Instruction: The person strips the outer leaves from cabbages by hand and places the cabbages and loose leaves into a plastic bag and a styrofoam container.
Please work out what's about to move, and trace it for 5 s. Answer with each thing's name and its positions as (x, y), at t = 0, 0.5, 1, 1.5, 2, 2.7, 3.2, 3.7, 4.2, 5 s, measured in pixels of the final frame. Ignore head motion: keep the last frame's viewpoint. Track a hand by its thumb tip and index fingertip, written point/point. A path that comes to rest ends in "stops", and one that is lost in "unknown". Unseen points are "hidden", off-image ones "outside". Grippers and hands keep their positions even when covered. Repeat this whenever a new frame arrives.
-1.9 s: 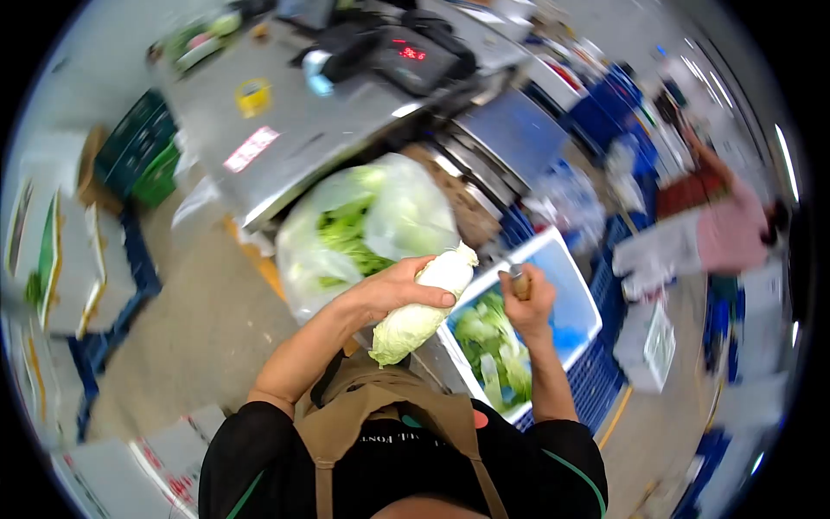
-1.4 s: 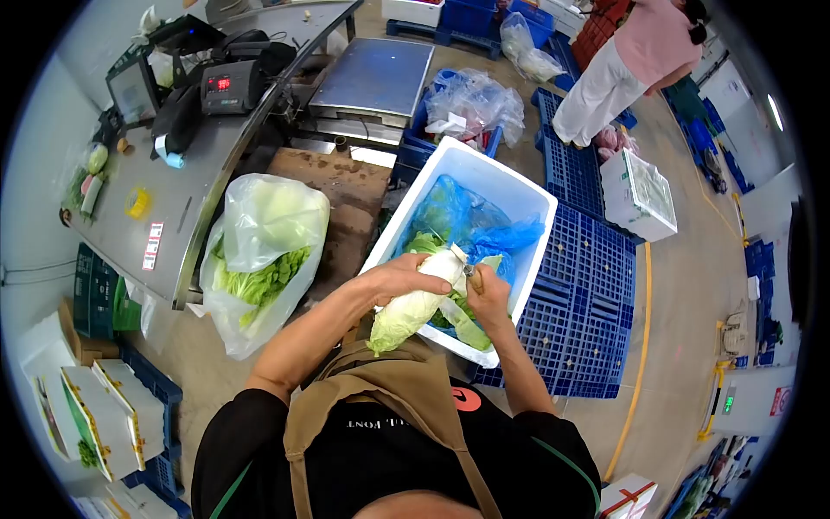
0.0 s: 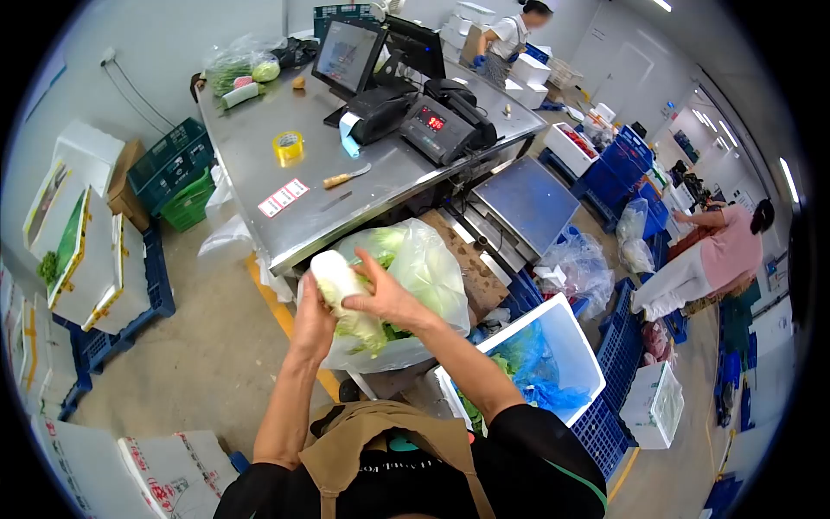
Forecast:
napa cabbage: (346, 298) (441, 308) (330, 277) (349, 299) (341, 310) hidden hidden hidden hidden hidden
clear plastic bag of cabbages: (402, 292) (374, 298) (373, 284) stops
blue plastic liner bag: (538, 370) (538, 370) (538, 370) (538, 370) (538, 370) (546, 367) (555, 380) (553, 372) (571, 359) (569, 354)
left hand: (308, 275)/(337, 265) (369, 326)/(357, 302) (285, 302)/(293, 283) (279, 305)/(282, 277) (284, 294)/(283, 271) (458, 303)/(456, 291) (517, 372)/(525, 367) (539, 324)/(548, 320) (541, 316)/(553, 309) (542, 315)/(550, 311)
right hand: (344, 298)/(357, 247) (462, 314)/(429, 268) (338, 292)/(324, 255) (336, 290)/(318, 272) (325, 296)/(326, 279) (541, 374)/(548, 365) (601, 405)/(602, 401) (539, 374)/(544, 366) (538, 337)/(540, 335) (545, 339)/(547, 344)

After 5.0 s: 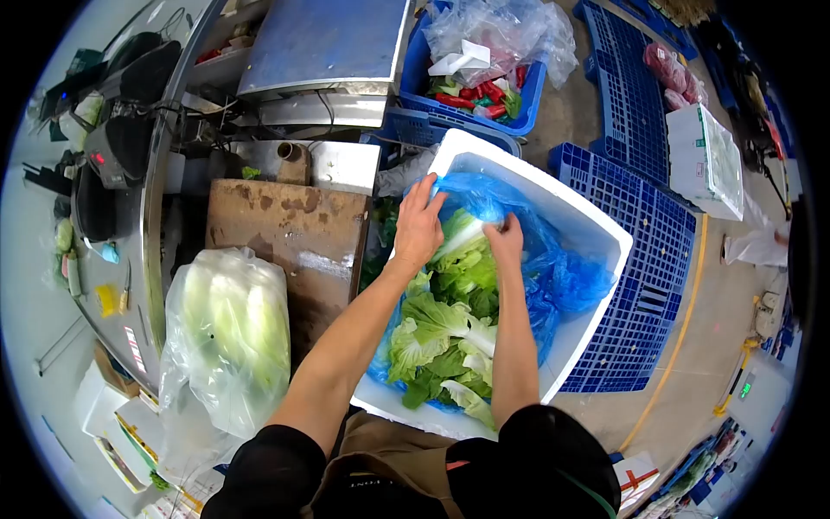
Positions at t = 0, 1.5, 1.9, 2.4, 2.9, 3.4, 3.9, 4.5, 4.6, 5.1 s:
blue plastic liner bag: (529, 253) (455, 295) (455, 295) (455, 295) (455, 295) (455, 295) (511, 306) (548, 278) (550, 278) (546, 272)
napa cabbage: (464, 249) (539, 373) (436, 421) (168, 500) (216, 414) (190, 437) (198, 444) stops
napa cabbage: hidden hidden hidden hidden hidden hidden hidden (503, 298) (503, 298) (502, 281)
loose cabbage leaf: hidden (577, 242) hidden hidden hidden (498, 218) stops
left hand: (430, 216)/(442, 196) (512, 385)/(524, 325) (402, 471)/(415, 381) (167, 464)/(151, 466) (175, 476)/(171, 464) (173, 480)/(169, 464) (236, 495)/(216, 486) (446, 265)/(441, 245) (454, 261)/(449, 247) (484, 245)/(483, 235)
right hand: (480, 223)/(498, 211) (595, 384)/(594, 316) (471, 402)/(476, 343) (183, 505)/(146, 453) (222, 414)/(197, 395) (207, 420)/(182, 402) (464, 305)/(457, 300) (533, 294)/(533, 287) (512, 292)/(512, 283) (498, 254)/(510, 262)

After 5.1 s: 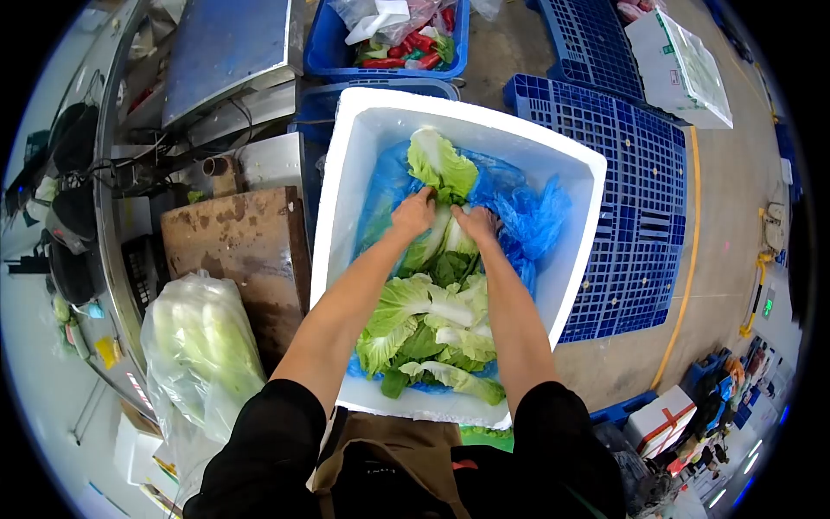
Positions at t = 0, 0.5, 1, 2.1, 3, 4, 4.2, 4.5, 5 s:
clear plastic bag of cabbages: (201, 370) (201, 370) (201, 370) (201, 370) (207, 386) (211, 365) (205, 384) (198, 383) (198, 383)
blue plastic liner bag: (506, 214) (506, 214) (506, 214) (506, 214) (506, 214) (506, 214) (506, 214) (506, 214) (466, 267)
napa cabbage: (454, 240) (460, 248) (434, 291) (391, 446) (194, 435) (217, 410) stops
left hand: (431, 204)/(430, 193) (438, 242)/(429, 207) (452, 303)/(435, 244) (200, 469)/(169, 428) (174, 489)/(178, 483) (178, 506)/(181, 501) (180, 502)/(184, 494) (193, 500)/(200, 487) (262, 493)/(255, 481)
right hand: (451, 210)/(471, 216) (468, 227)/(491, 213) (435, 286)/(459, 245) (446, 471)/(332, 381) (194, 440)/(180, 429) (140, 370)/(125, 357) (133, 420)/(120, 411) (168, 492)/(157, 489) (412, 260)/(405, 248)

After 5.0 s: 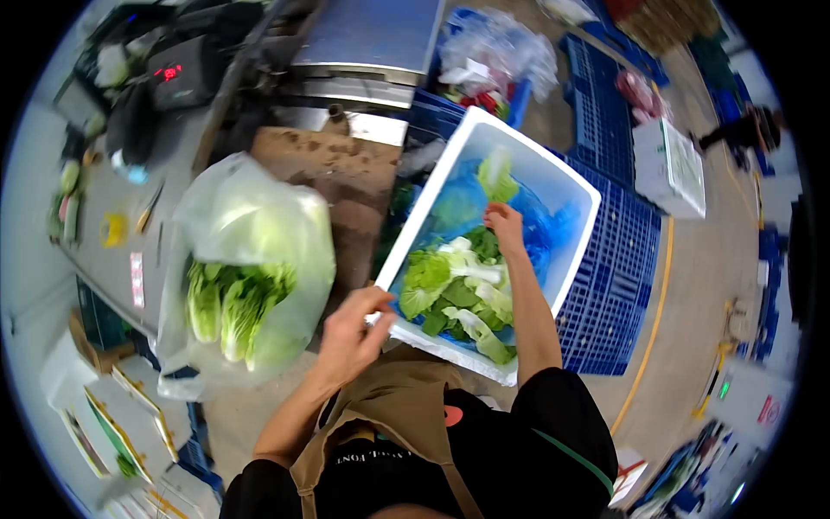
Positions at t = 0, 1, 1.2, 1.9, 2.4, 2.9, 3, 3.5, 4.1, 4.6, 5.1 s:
blue plastic liner bag: (519, 227) (564, 178) (509, 232) stops
napa cabbage: hidden (471, 230) (489, 234) (538, 278) (532, 263) (556, 244) (559, 245) (548, 298) (561, 317) (552, 297) (444, 221)
loose cabbage leaf: (497, 175) (497, 175) (519, 193) (533, 252) hidden hidden hidden hidden hidden hidden hidden
left hand: (385, 318)/(384, 301) (463, 195)/(456, 181) (466, 196)/(459, 184) (507, 253)/(506, 235) (457, 269)/(458, 233) (487, 288)/(503, 292) (481, 281)/(489, 287) (574, 255)/(569, 213) (533, 248)/(557, 223) (539, 251)/(534, 217) (398, 177)/(440, 171)
right hand: (490, 213)/(485, 206) (482, 213)/(502, 213) (500, 229)/(524, 227) (570, 286)/(560, 237) (563, 263)/(547, 214) (593, 260)/(584, 217) (596, 265)/(589, 225) (574, 291)/(578, 241) (577, 307)/(575, 256) (582, 276)/(586, 236) (479, 306)/(516, 260)

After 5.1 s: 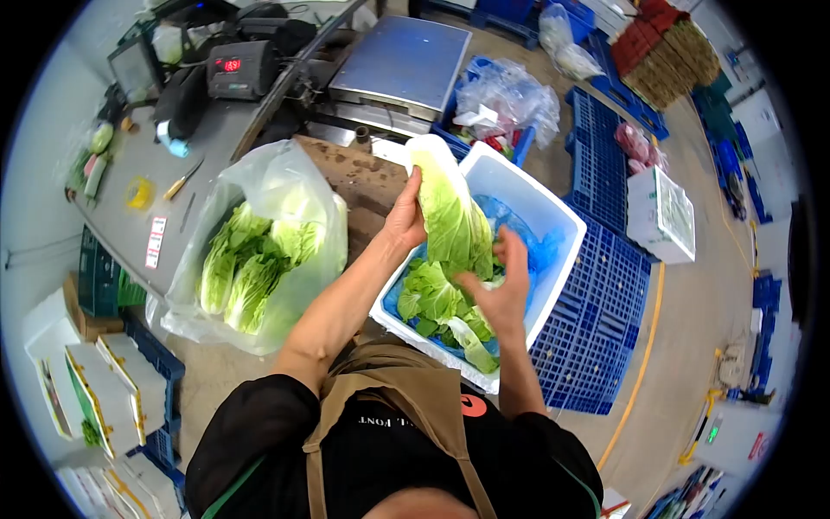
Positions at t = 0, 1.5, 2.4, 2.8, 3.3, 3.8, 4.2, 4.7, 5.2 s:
napa cabbage: (449, 208) (343, 306) (423, 297) (411, 288) (403, 278) (378, 278) (385, 286) (384, 295) (394, 307)
torn cabbage leaf: hidden hidden (572, 195) (493, 261) hidden hidden hidden hidden hidden
left hand: (418, 168)/(449, 171) (340, 225)/(395, 251) (432, 240)/(462, 259) (398, 228)/(453, 254) (392, 226)/(421, 234) (383, 240)/(404, 245) (391, 227)/(424, 239) (397, 230)/(431, 249) (421, 244)/(450, 275)
right hand: (472, 264)/(501, 230) (372, 270)/(361, 245) (562, 199)/(552, 195) (527, 244)/(533, 242) (430, 261)/(442, 236) (514, 256)/(508, 233) (425, 282)/(428, 251) (444, 248)/(440, 242) (437, 277)/(439, 270)

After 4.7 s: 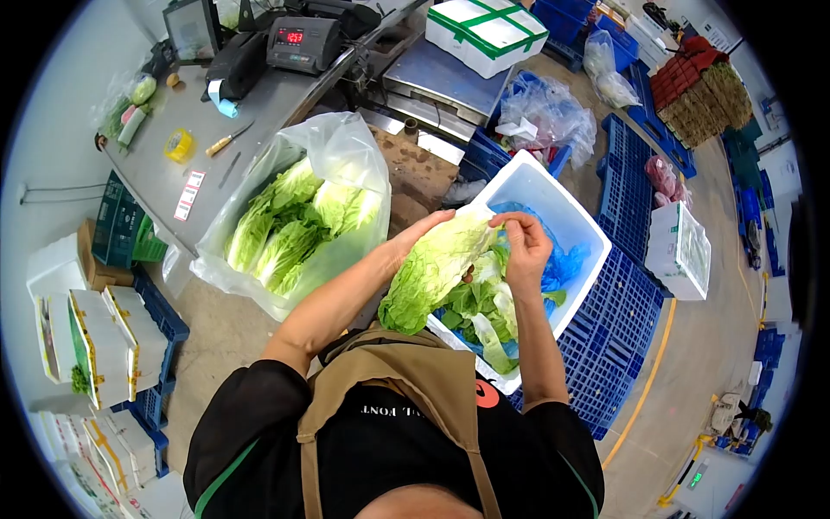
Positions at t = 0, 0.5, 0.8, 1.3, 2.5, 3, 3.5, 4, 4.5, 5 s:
napa cabbage: (434, 269) (443, 281) (454, 284) (449, 269) (475, 268) (465, 261) (462, 272) (447, 260) (442, 248) (433, 248)
left hand: (454, 210)/(483, 233) (475, 225)/(497, 259) (481, 232)/(503, 269) (462, 214)/(501, 246) (463, 204)/(512, 230) (456, 198)/(500, 218) (480, 226)/(495, 242) (442, 199)/(487, 228) (427, 190)/(468, 203) (422, 195)/(463, 204)
right hand: (499, 230)/(496, 224) (490, 256)/(494, 249) (550, 220)/(546, 217) (509, 241)/(521, 219) (510, 281)/(517, 275) (491, 281)/(515, 259) (504, 241)/(520, 215) (544, 227)/(548, 222) (470, 252)/(479, 232) (491, 258)/(496, 247)

